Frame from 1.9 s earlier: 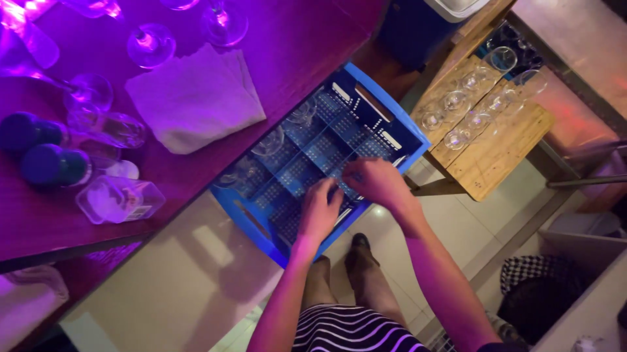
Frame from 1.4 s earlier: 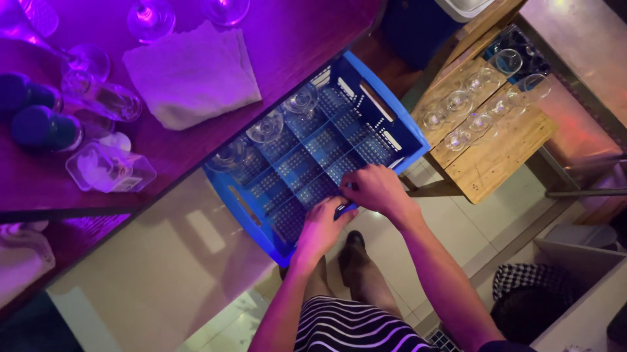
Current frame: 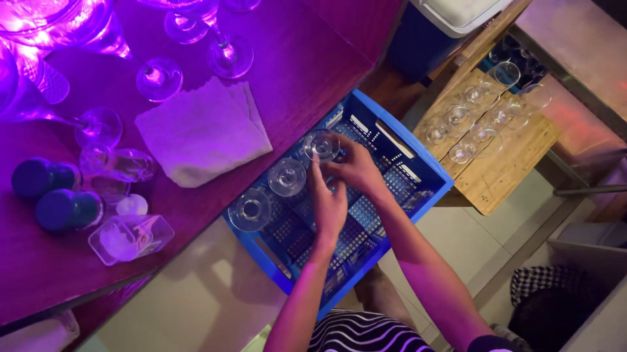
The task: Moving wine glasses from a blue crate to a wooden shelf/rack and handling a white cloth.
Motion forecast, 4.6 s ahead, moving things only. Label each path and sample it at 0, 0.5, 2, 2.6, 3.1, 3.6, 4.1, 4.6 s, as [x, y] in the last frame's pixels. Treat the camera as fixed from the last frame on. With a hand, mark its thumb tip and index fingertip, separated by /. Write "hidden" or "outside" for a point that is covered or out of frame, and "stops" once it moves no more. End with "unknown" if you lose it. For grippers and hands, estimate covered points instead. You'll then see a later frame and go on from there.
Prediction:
clear wine glass: [321, 152] [339, 149] [482, 196] [608, 206] outside outside [602, 131] [561, 131]
left hand: [340, 179]/[314, 153] [357, 180]/[332, 152] [497, 232]/[444, 177] outside/[590, 174] outside outside outside/[623, 114] [609, 131]/[579, 115]
right hand: [324, 166]/[321, 138] [348, 164]/[336, 139] [498, 234]/[486, 161] outside outside outside outside [603, 135]/[601, 104]

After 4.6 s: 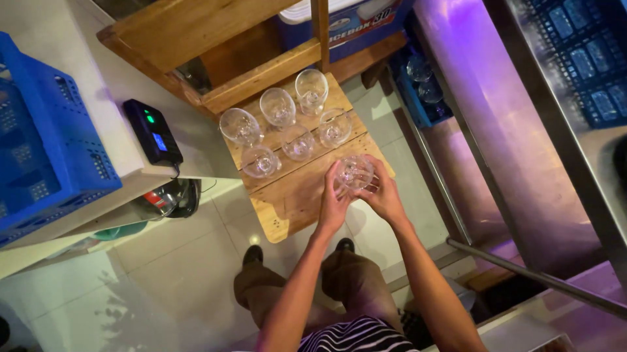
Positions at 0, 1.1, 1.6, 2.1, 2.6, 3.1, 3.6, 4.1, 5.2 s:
clear wine glass: [354, 174] [344, 162] stops
left hand: [358, 190]/[338, 161] [350, 189]/[321, 170] [342, 199]/[321, 180] [301, 218]/[293, 194] [142, 264]/[141, 232] outside outside outside outside
right hand: [352, 193]/[363, 157] [352, 194]/[368, 155] [354, 206]/[379, 165] [318, 226]/[341, 179] [190, 265]/[196, 210] outside outside outside outside

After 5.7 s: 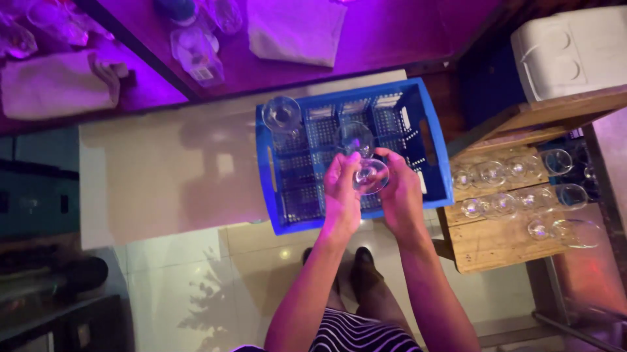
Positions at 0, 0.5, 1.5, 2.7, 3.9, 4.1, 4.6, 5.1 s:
clear wine glass: [563, 232] [563, 232] [563, 232] [563, 232] [563, 232] [563, 232] [575, 240] [574, 240]
clear wine glass: [363, 161] [395, 172] [480, 240] [598, 262] [542, 236] [530, 235] stops
left hand: [354, 157]/[354, 167] [400, 219]/[378, 184] [513, 291]/[477, 229] outside/[610, 252] [586, 256]/[544, 234] [564, 263]/[548, 258] [611, 264]/[579, 245] [621, 270]/[585, 252]
right hand: [396, 158]/[379, 152] [417, 181]/[405, 166] [504, 291]/[527, 232] outside [575, 255]/[575, 242] [590, 266]/[586, 253] [607, 260]/[614, 245] [614, 266]/[619, 247]

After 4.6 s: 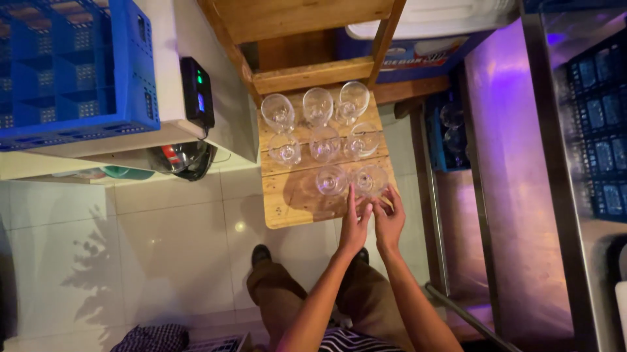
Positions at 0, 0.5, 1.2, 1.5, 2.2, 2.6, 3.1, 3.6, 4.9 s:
left hand: [371, 205]/[350, 184] [371, 211]/[345, 190] [230, 244]/[239, 229] [93, 254]/[116, 231] outside outside outside outside outside
right hand: [375, 202]/[390, 185] [375, 208]/[387, 187] [269, 245]/[272, 228] [144, 249]/[148, 224] outside outside outside outside outside

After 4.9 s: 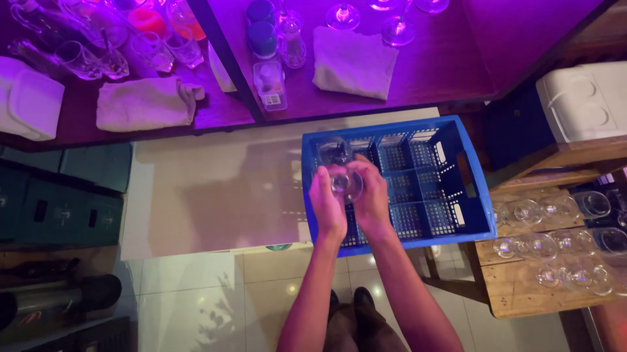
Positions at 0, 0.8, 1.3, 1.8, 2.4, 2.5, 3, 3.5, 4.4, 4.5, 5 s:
clear wine glass: [339, 171] [426, 207] [571, 259] [612, 303] [586, 295] [588, 295] [569, 288] [553, 279] [538, 274] stops
left hand: [320, 171]/[336, 171] [445, 234]/[417, 178] outside/[618, 251] outside outside outside outside/[623, 284] outside/[596, 275] [612, 302]/[576, 269] [613, 302]/[575, 269] [607, 305]/[567, 269]
right hand: [365, 167]/[353, 165] [434, 239]/[471, 185] [618, 323]/outside outside outside outside outside [618, 311]/[626, 273] [598, 304]/[611, 270] [597, 302]/[612, 269] [604, 307]/[624, 273]

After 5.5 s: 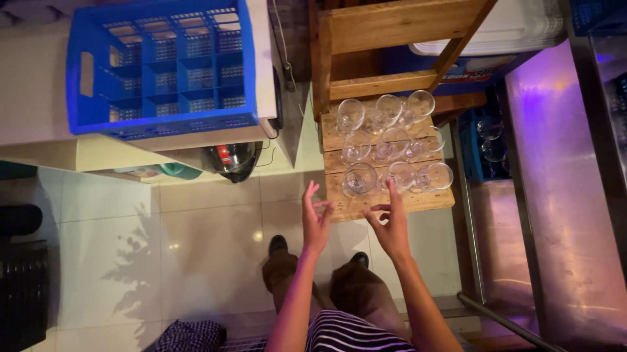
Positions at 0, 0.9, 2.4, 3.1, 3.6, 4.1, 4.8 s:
blue plastic crate: [165, 68] [165, 68] [94, 61] [37, 57] outside outside outside
left hand: [335, 203]/[310, 183] [113, 187]/[103, 168] outside outside outside outside outside
right hand: [365, 212]/[391, 181] [225, 167]/[245, 125] [155, 100]/[159, 64] [96, 88]/[115, 61] [49, 81]/[65, 48] [36, 78]/[57, 49] [35, 78]/[69, 49]

